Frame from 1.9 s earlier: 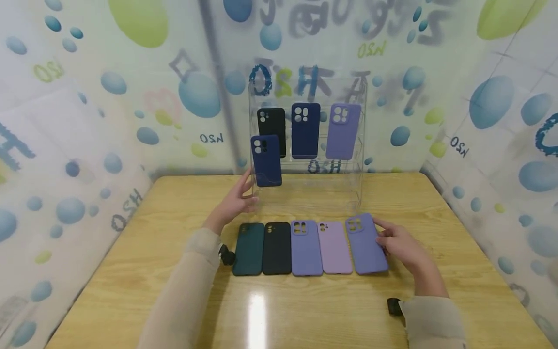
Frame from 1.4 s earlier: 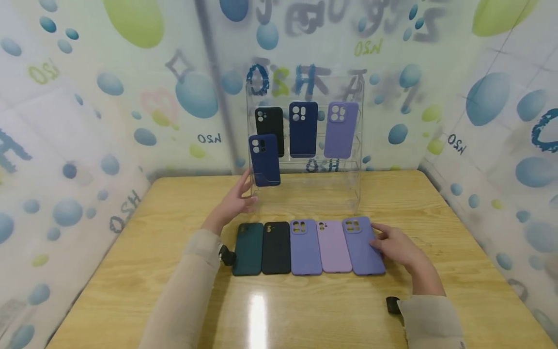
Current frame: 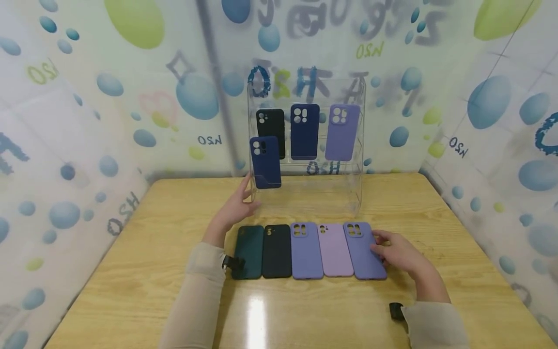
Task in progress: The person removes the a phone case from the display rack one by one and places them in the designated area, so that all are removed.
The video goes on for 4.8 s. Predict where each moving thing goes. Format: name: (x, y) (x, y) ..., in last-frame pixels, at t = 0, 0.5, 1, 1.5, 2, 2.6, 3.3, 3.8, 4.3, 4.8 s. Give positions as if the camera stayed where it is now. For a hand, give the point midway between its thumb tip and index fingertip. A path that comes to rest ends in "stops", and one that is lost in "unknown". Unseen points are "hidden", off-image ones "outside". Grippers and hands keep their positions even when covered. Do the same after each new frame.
navy blue phone case: (266, 163) (266, 163) (266, 163) (266, 163) (265, 162) (266, 162) (272, 150) (292, 145) (315, 146) (343, 157)
right hand: (367, 239) (368, 238) (343, 183) (277, 140) (263, 145) (267, 145) (274, 132) (294, 124) (321, 123) (351, 134)

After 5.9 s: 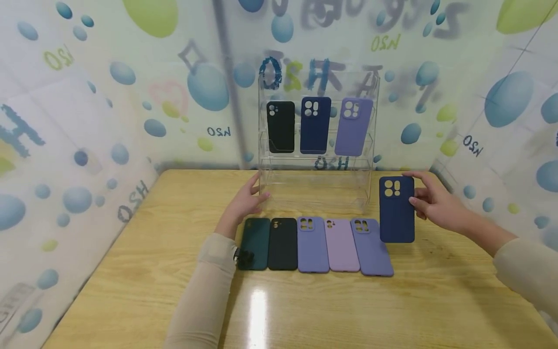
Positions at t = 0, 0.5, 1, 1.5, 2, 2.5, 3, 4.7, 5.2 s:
navy blue phone case: (397, 209) (409, 236) (408, 246) (404, 249) (404, 249) (404, 250) (403, 250) stops
right hand: (401, 185) (404, 209) (404, 221) (401, 227) (402, 226) (401, 229) (399, 229) (380, 248) (384, 221)

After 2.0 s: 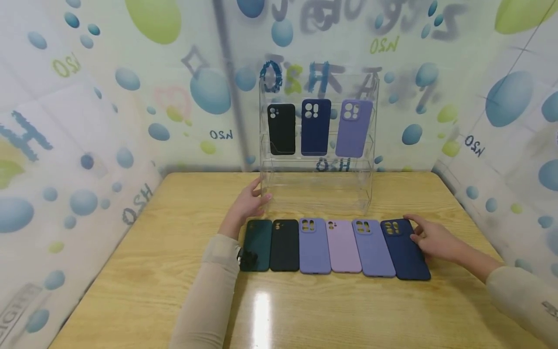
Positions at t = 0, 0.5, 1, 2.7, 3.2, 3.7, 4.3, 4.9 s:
right hand: (403, 227) (402, 229) (400, 230) (381, 248) (385, 222) (364, 114) (357, 106) (353, 106)

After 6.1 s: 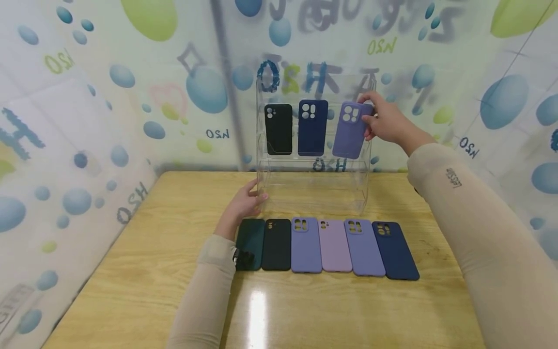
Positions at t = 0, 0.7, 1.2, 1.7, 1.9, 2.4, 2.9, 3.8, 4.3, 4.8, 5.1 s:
lavender phone case: (352, 130) (351, 131) (351, 132) (351, 132) (350, 131) (350, 132) (351, 131) (364, 109) (383, 116) (388, 129) (383, 136)
right hand: (356, 108) (354, 109) (354, 108) (354, 108) (354, 109) (355, 109) (354, 109) (372, 81) (394, 91) (397, 105) (393, 112)

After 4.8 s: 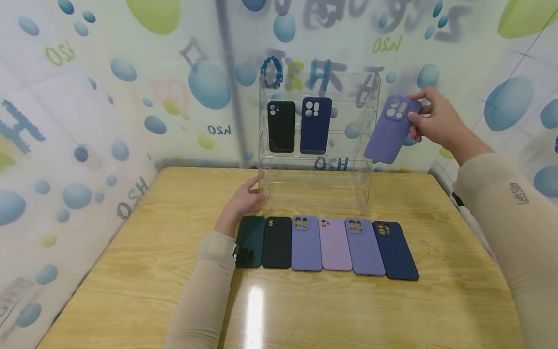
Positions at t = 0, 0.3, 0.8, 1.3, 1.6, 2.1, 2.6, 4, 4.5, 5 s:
lavender phone case: (392, 129) (387, 135) (392, 144) (402, 157) (411, 169) (424, 198) (430, 223) (428, 252) stops
right hand: (402, 104) (397, 111) (401, 121) (409, 133) (418, 145) (426, 171) (425, 197) (416, 226) stops

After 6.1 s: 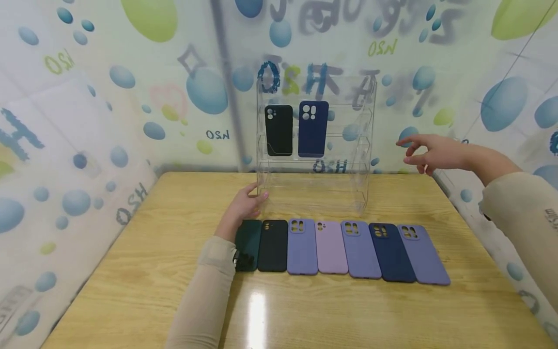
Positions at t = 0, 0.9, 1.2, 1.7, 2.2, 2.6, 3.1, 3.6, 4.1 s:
right hand: (393, 153) (339, 104) (323, 94) (313, 105) (314, 110) (313, 111) (315, 113) stops

